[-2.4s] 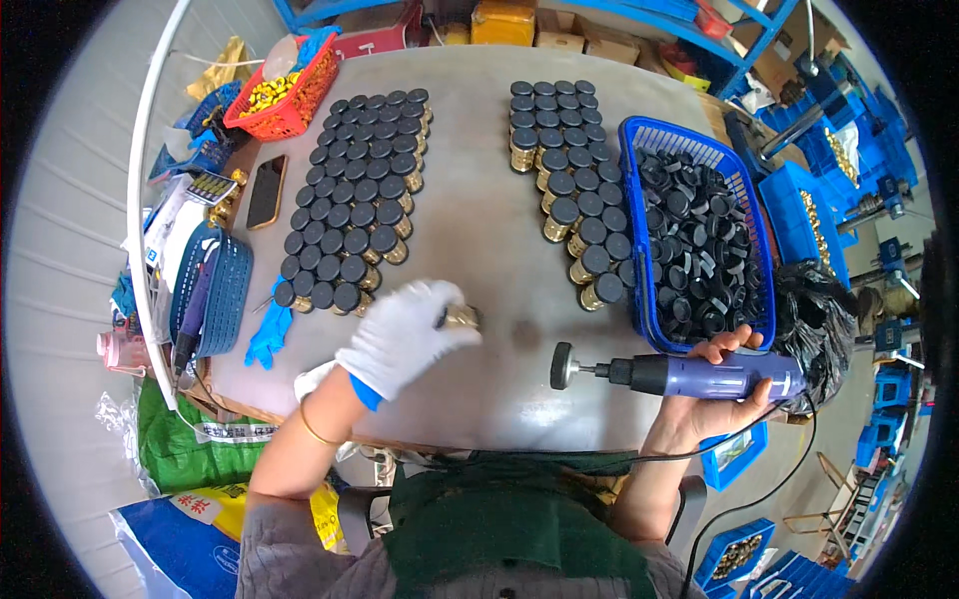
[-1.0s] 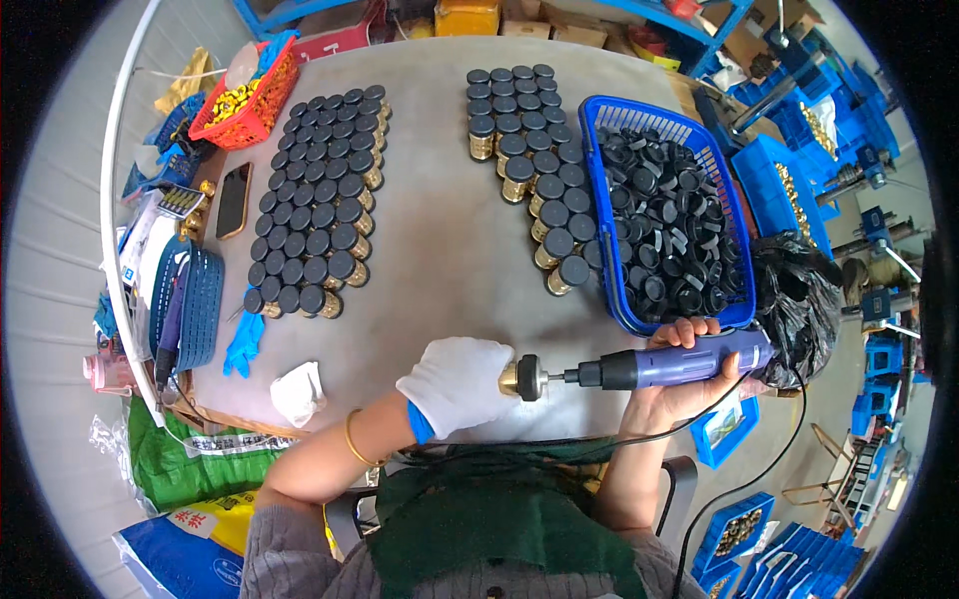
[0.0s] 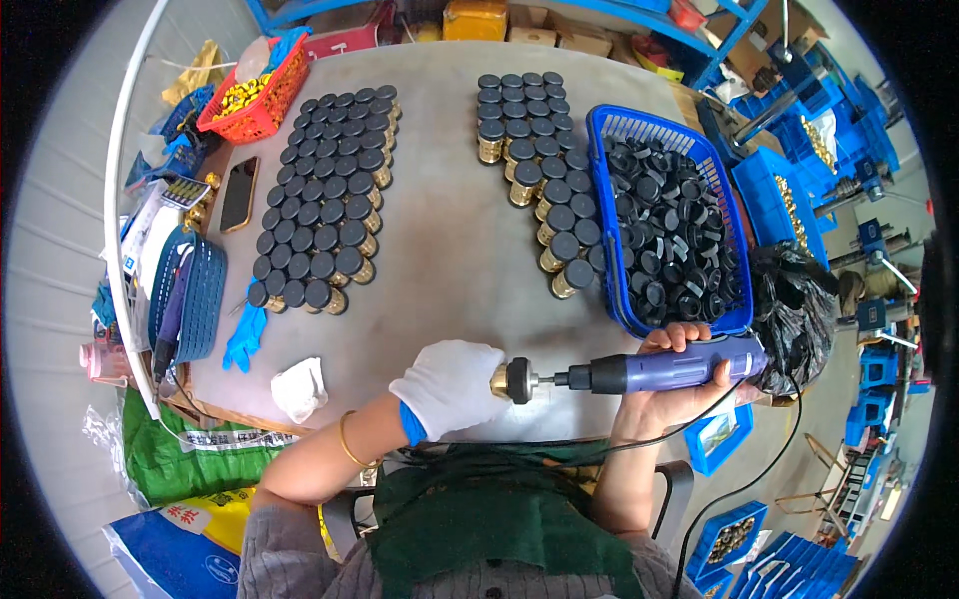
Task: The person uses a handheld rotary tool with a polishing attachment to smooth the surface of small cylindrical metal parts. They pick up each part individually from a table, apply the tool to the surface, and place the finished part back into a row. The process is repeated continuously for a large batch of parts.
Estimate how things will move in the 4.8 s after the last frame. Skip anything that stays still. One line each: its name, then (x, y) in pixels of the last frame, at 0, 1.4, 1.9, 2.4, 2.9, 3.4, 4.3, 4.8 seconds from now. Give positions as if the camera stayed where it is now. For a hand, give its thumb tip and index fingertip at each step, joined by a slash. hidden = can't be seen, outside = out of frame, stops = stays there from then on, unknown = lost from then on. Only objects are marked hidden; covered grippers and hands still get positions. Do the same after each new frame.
purple rotary tool: (656, 370) (671, 356) (665, 359) (687, 359) (671, 354) (694, 337) (665, 330) (675, 334)
brass cylinder with black caps: (501, 380) hidden (347, 293) stops
brass cylinder with black caps: (491, 141) (473, 166) (508, 372) (495, 341) (512, 361) (480, 256) (409, 95) (409, 95)
brass cylinder with black caps: (490, 115) (490, 115) (490, 115) (490, 115) (490, 115) (490, 115) (492, 115) (499, 320)
left hand: (511, 396)/(489, 380) (475, 166)/(462, 158) (520, 389)/(496, 373) (518, 357)/(497, 333) (520, 380)/(497, 364) (502, 283)/(483, 244) (492, 138)/(490, 112) (504, 359)/(511, 338)
right hand: (731, 367)/(707, 333) (745, 359)/(727, 318) (741, 351)/(717, 319) (761, 364)/(746, 325) (747, 351)/(724, 320) (768, 347)/(758, 300) (747, 323)/(725, 279) (759, 333)/(735, 295)

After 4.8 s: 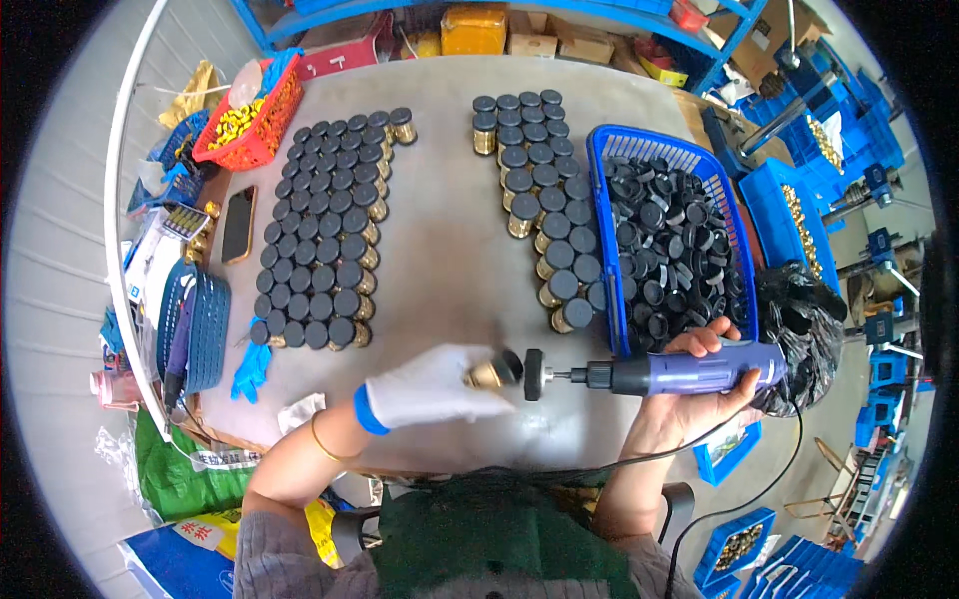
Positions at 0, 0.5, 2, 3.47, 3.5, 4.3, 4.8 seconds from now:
purple rotary tool: (674, 373) (670, 390) (663, 370) (668, 399) (671, 401) (687, 392) (672, 383)
brass cylinder with black caps: (494, 370) (513, 400) (406, 132) (398, 146) stops
brass cylinder with black caps: (484, 132) (484, 132) (484, 132) (511, 403) (511, 404) (499, 379) (518, 388)
left hand: (501, 403)/(509, 379) (529, 414)/(503, 395) (417, 151)/(416, 131) (526, 421)/(506, 402) (528, 419)/(508, 398) (514, 404)/(493, 386) (523, 403)/(502, 389)
right hand: (760, 374)/(738, 333) (750, 392)/(732, 354) (743, 369)/(727, 321) (749, 402)/(732, 362) (754, 404)/(739, 363) (761, 391)/(745, 355) (749, 382)/(730, 351)

